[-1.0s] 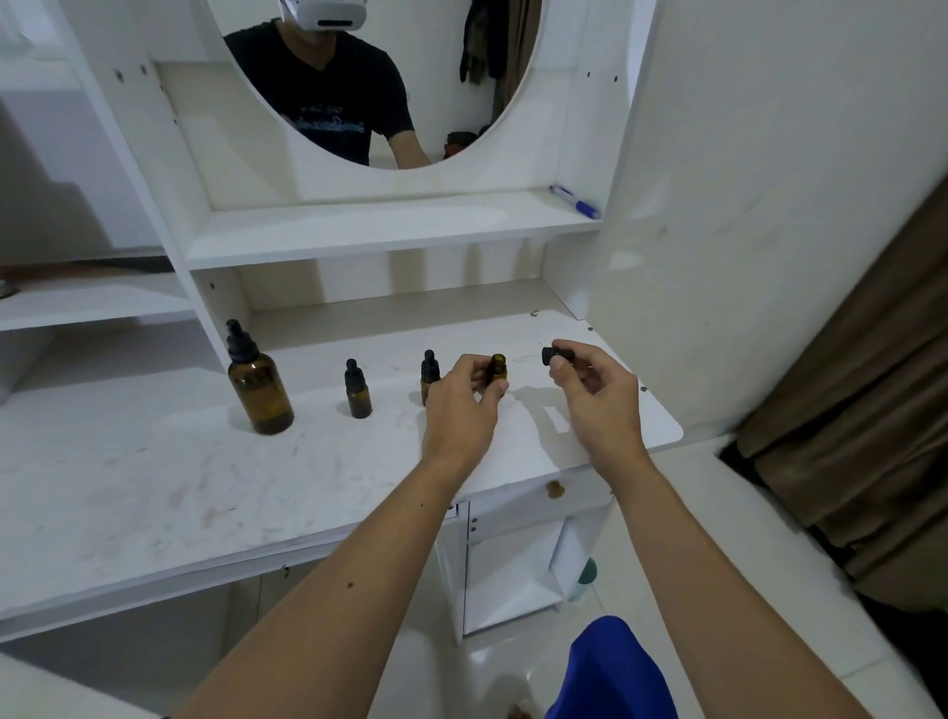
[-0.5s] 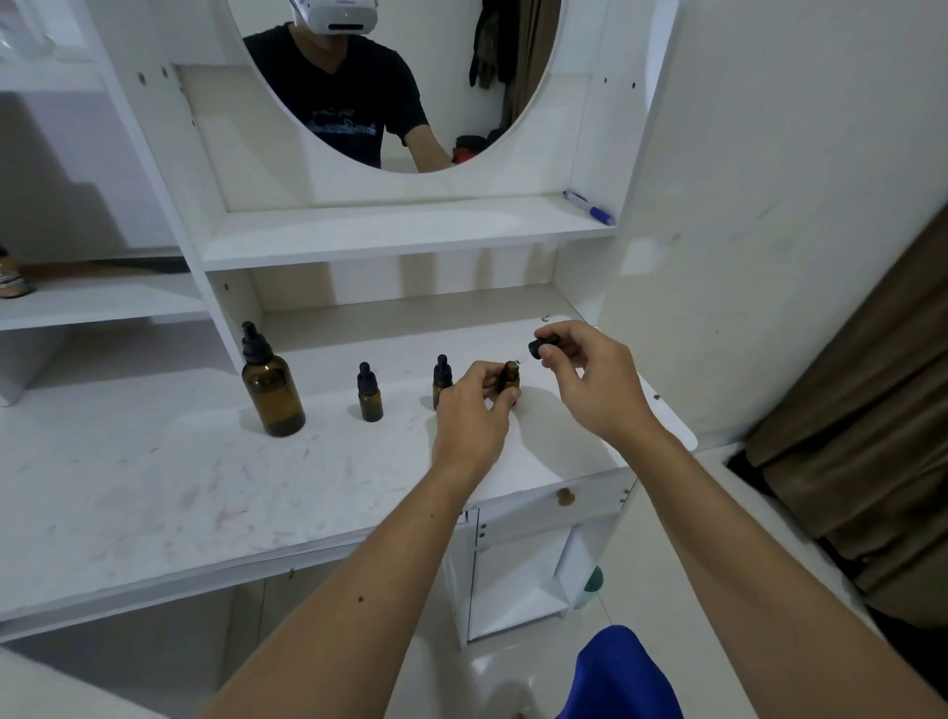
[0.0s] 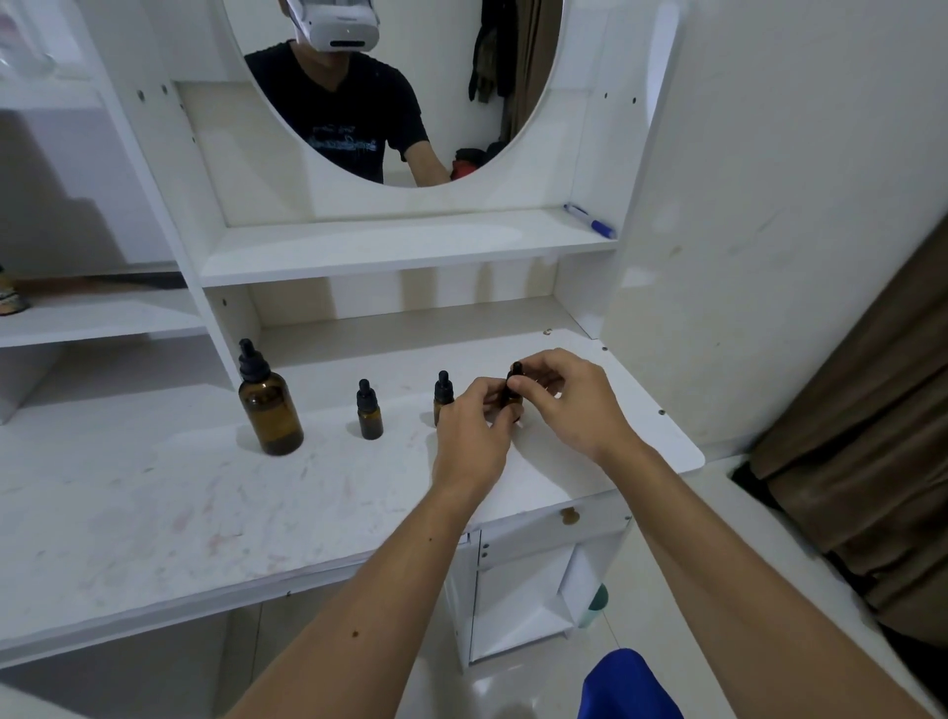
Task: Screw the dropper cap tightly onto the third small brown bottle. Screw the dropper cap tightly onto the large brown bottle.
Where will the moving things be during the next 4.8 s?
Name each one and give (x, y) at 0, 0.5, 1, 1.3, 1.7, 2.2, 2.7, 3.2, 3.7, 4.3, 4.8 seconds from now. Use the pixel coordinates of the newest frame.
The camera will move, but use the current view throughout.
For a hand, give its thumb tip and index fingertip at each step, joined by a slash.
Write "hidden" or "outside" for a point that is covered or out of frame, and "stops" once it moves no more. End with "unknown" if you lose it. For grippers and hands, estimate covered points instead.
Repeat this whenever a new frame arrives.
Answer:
left hand: (510, 404)/(512, 387) (509, 403)/(509, 384) (509, 405)/(512, 386) (510, 404)/(512, 387) (510, 405)/(512, 388) (509, 404)/(510, 385) (512, 405)/(510, 389) (511, 403)/(508, 389) (500, 452)/(480, 411) (250, 489)/(210, 440) (275, 440)/(265, 404)
right hand: (514, 380)/(517, 371) (519, 380)/(520, 364) (518, 381)/(520, 374) (520, 381)/(521, 371) (521, 380)/(527, 366) (523, 379)/(521, 359) (520, 383)/(514, 376) (515, 385)/(519, 372) (518, 379)/(526, 361) (328, 396)/(348, 351) (266, 363)/(255, 338)

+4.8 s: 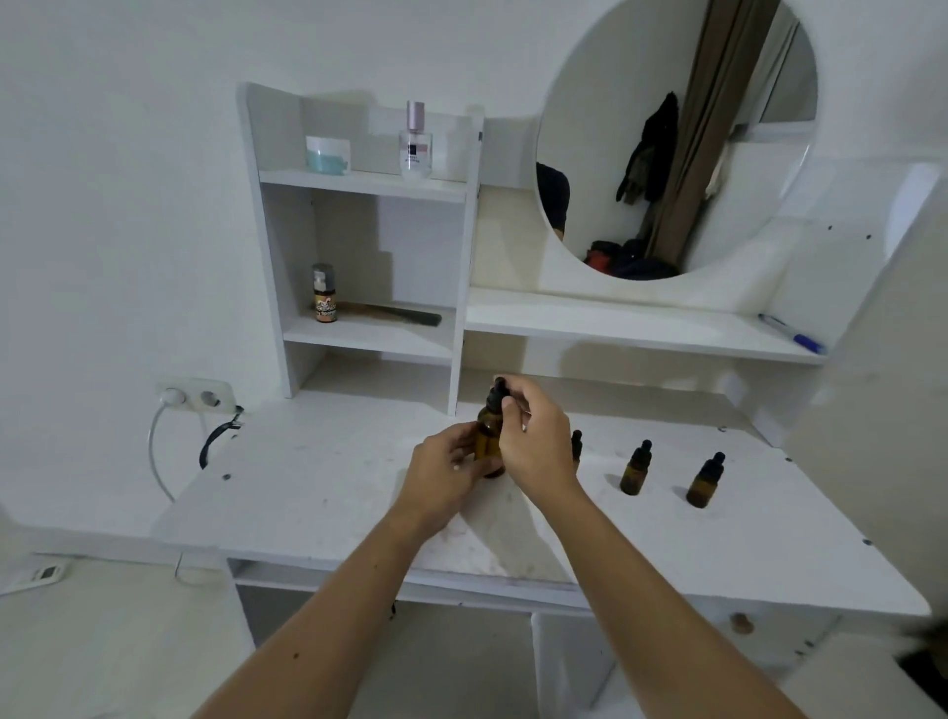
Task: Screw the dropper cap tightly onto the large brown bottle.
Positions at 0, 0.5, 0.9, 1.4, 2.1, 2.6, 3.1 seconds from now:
right hand: (512, 398)/(503, 377) (494, 406)/(515, 391) (502, 397)/(502, 381) (501, 395)/(503, 376) (507, 407)/(490, 389) (495, 408)/(497, 394) (491, 404)/(500, 392)

